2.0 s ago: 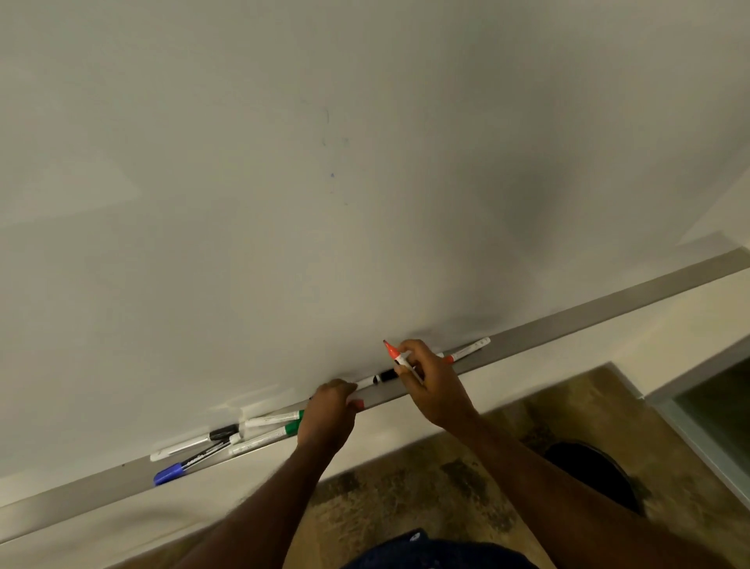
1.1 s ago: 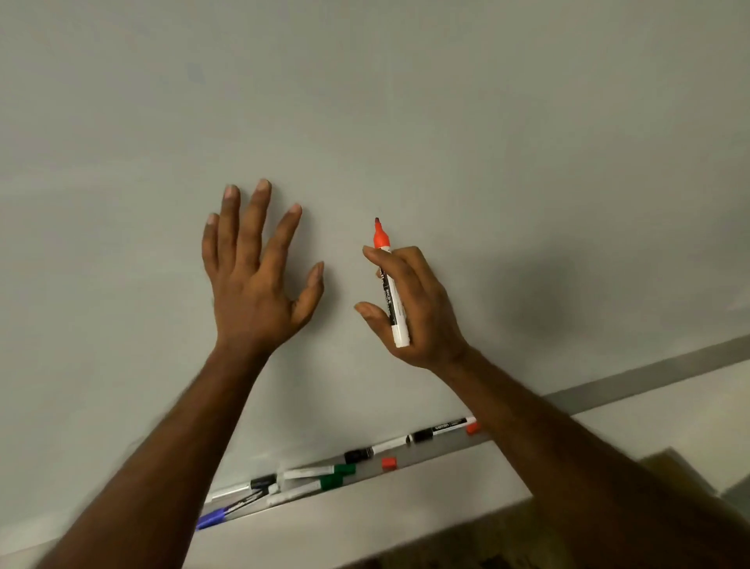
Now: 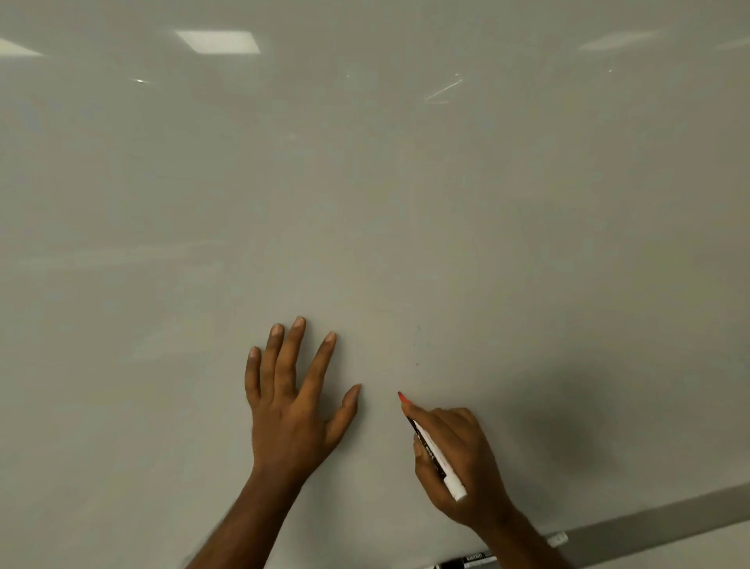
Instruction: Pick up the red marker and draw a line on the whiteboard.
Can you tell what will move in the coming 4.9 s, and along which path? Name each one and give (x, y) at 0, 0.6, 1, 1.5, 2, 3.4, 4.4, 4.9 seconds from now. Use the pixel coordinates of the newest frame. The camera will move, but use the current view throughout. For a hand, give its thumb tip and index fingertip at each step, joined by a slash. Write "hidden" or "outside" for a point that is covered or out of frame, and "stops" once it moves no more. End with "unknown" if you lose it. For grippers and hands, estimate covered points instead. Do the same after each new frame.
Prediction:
red marker with white barrel: (432, 448) (387, 366) (423, 410) (432, 455) (451, 492) outside outside outside
left hand: (351, 378)/(324, 331) (347, 346)/(313, 293) (356, 390)/(324, 338) (360, 430)/(329, 377) (385, 501)/(379, 449) outside outside/(498, 568) outside
right hand: (419, 438)/(405, 396) (371, 367)/(368, 332) (402, 409)/(403, 377) (411, 455)/(411, 423) (428, 488)/(425, 465) outside (516, 560)/outside outside

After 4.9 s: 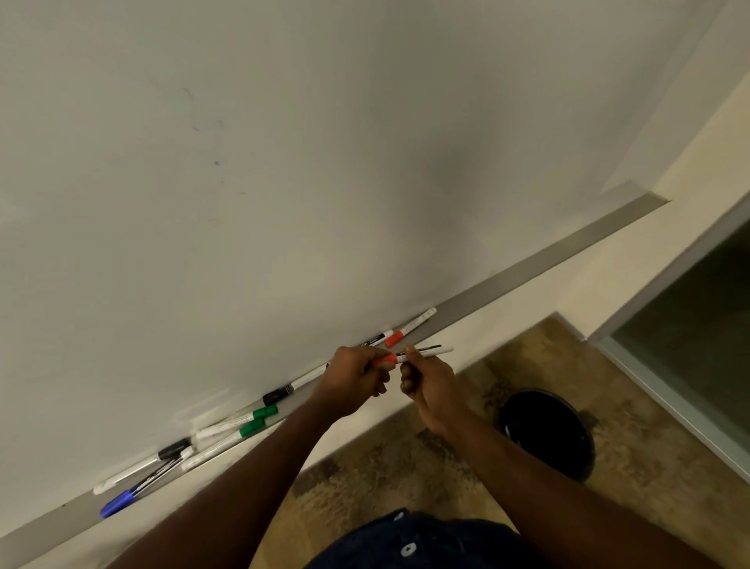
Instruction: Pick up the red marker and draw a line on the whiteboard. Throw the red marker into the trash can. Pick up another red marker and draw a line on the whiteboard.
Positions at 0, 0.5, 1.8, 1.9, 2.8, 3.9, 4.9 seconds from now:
red marker with white barrel: (418, 353) (442, 359) (553, 435) (553, 435) (553, 435) hidden hidden
red marker cap: (384, 360) (414, 369) (580, 440) hidden hidden hidden hidden
red marker with white barrel: (414, 325) (414, 325) (414, 325) (414, 325) (414, 325) (426, 334) (377, 374)
red marker cap: (394, 339) (394, 339) (394, 339) (394, 339) (394, 339) (402, 346) (363, 373)
left hand: (383, 362)/(391, 359) (428, 370)/(427, 366) (525, 401)/(516, 379) (532, 406)/(521, 373) (435, 428)/(421, 379) (350, 391)/(342, 366) (354, 355)/(356, 388)
right hand: (407, 349)/(398, 364) (446, 351)/(434, 368) (599, 409)/(613, 400) (599, 418)/(614, 403) (470, 420)/(480, 372) (407, 342)/(405, 340) (355, 376)/(355, 371)

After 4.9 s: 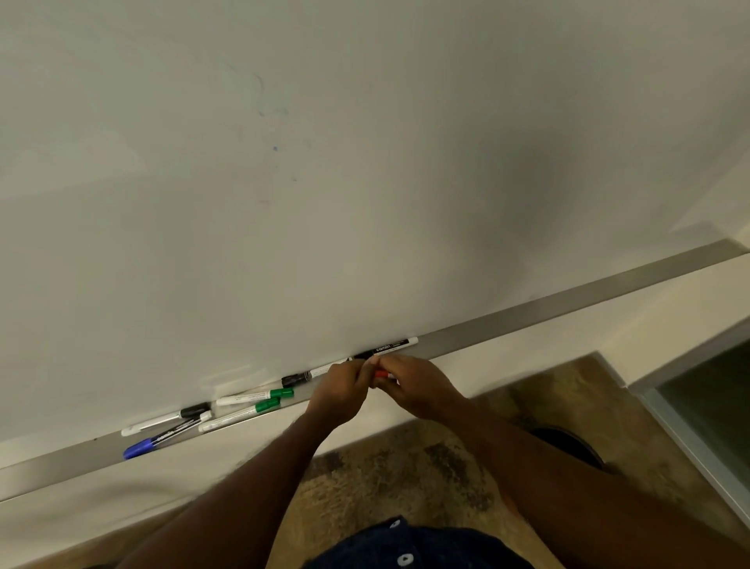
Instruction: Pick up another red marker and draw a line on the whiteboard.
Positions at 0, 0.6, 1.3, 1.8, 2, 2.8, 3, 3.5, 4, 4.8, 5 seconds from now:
red marker with white barrel: (394, 378) (391, 393) (414, 375) (413, 371) (408, 353) (295, 213) (283, 187) (154, 84) (258, 198) (189, 56) (183, 135)
red marker cap: (380, 374) (376, 390) (347, 380) (341, 376) (327, 378) stops
left hand: (374, 355)/(371, 388) (378, 378)/(372, 408) (346, 374)/(346, 375) (344, 378)/(340, 370) (331, 373)/(328, 363) (147, 155)/(91, 84) (51, 68)/outside (81, 86)/outside (84, 100)/outside (89, 113)/outside (92, 115)/outside
right hand: (371, 376)/(373, 371) (370, 394)/(377, 390) (405, 374)/(403, 364) (399, 371)/(403, 356) (397, 347)/(399, 351) (286, 239)/(282, 150) (206, 145)/(238, 130) (108, 27)/(123, 15) (224, 159)/(244, 160) (157, 55)/outside (163, 134)/(131, 69)

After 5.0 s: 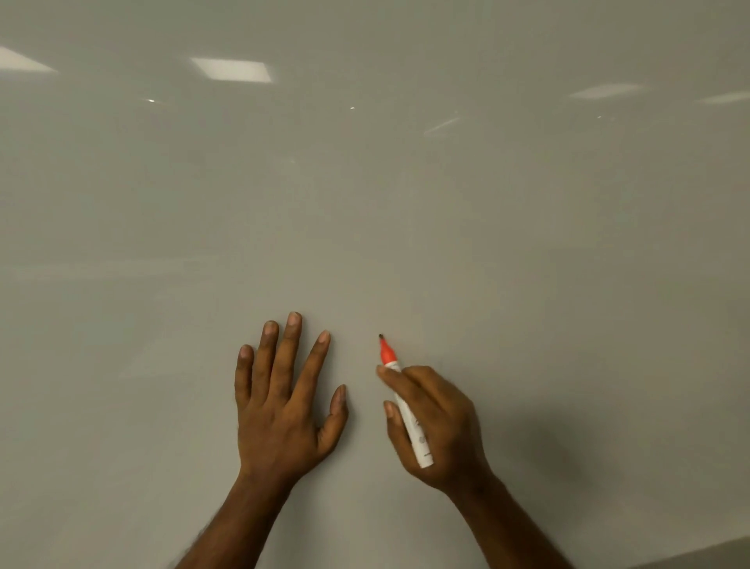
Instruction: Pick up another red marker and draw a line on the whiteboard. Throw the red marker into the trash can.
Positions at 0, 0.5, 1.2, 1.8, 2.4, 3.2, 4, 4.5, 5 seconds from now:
red marker with white barrel: (405, 402) (423, 464) (471, 516) outside outside outside outside outside outside
left hand: (340, 379)/(317, 328) (342, 401)/(324, 351) (366, 463)/(352, 416) outside outside outside outside outside outside
right hand: (387, 397)/(384, 364) (408, 461)/(401, 426) (453, 511)/(453, 478) outside outside outside outside outside outside

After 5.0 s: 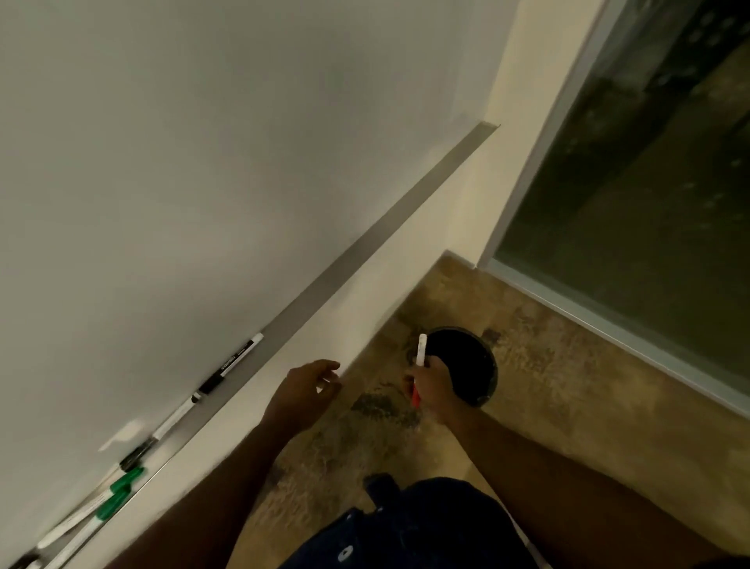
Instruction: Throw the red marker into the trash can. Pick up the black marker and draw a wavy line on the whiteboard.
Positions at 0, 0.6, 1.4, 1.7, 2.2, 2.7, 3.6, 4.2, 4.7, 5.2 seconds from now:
red marker with white barrel: (420, 367) (438, 386) (438, 386) (438, 386) hidden hidden hidden hidden hidden hidden
red marker cap: (416, 398) (463, 371) hidden hidden hidden hidden hidden hidden hidden hidden
black marker with white barrel: (236, 359) (236, 359) (236, 359) (236, 359) (245, 354) (250, 354) (218, 390) (218, 414) (250, 383) (252, 380)
black marker cap: (211, 384) (211, 384) (211, 384) (211, 384) (215, 381) (215, 386) (164, 419) (154, 441) (151, 434) (165, 429)
left hand: (340, 378)/(339, 363) (365, 378)/(366, 362) (314, 416)/(306, 402) (270, 425)/(261, 410) (196, 453)/(190, 437) (167, 459)/(160, 443) (151, 423)/(162, 431) (166, 416)/(181, 445) (161, 441)/(174, 438) (181, 419)/(182, 403)
right hand: (413, 374)/(413, 374) (468, 334)/(475, 327) (380, 398)/(376, 365) (322, 401)/(309, 362) (232, 385)/(220, 369) (228, 382)/(227, 381) (182, 415)/(182, 410) (174, 435)/(174, 423) (229, 398)/(226, 384) (227, 398)/(230, 386)

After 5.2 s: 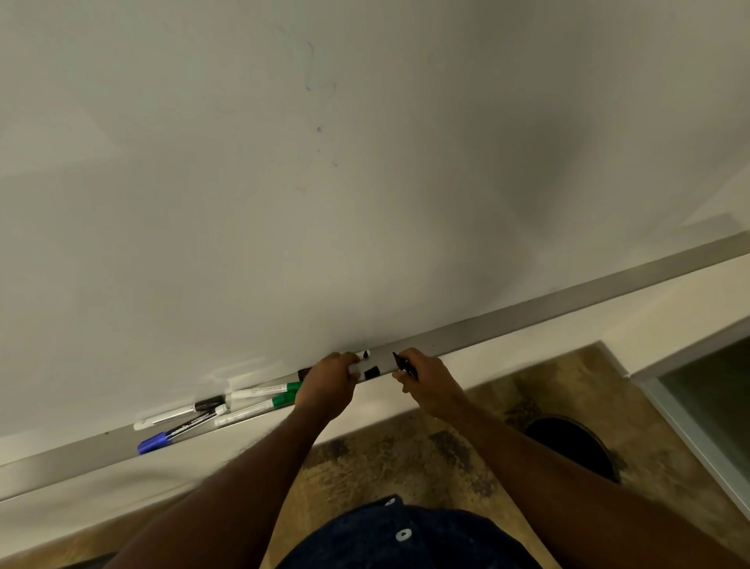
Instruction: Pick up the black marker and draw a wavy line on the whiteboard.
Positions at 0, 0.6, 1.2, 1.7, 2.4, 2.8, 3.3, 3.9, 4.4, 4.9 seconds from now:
black marker with white barrel: (407, 366) (415, 360) (378, 310) (336, 255) (248, 73) (338, 167) (347, 247) (326, 46) (374, 199) (381, 258)
left hand: (355, 367)/(358, 354) (368, 382)/(376, 361) (314, 320)/(312, 287) (183, 144)/(93, 35) (152, 110)/outside (143, 108)/outside (148, 115)/outside (159, 137)/(50, 22) (201, 194)/(125, 110) (262, 275)/(221, 215)
right hand: (394, 371)/(397, 362) (400, 358)/(396, 344) (369, 318)/(352, 302) (267, 256)/(291, 191) (187, 17)/outside (295, 141)/(297, 99) (313, 235)/(309, 204) (305, 35)/outside (363, 200)/(357, 140) (364, 263)/(365, 213)

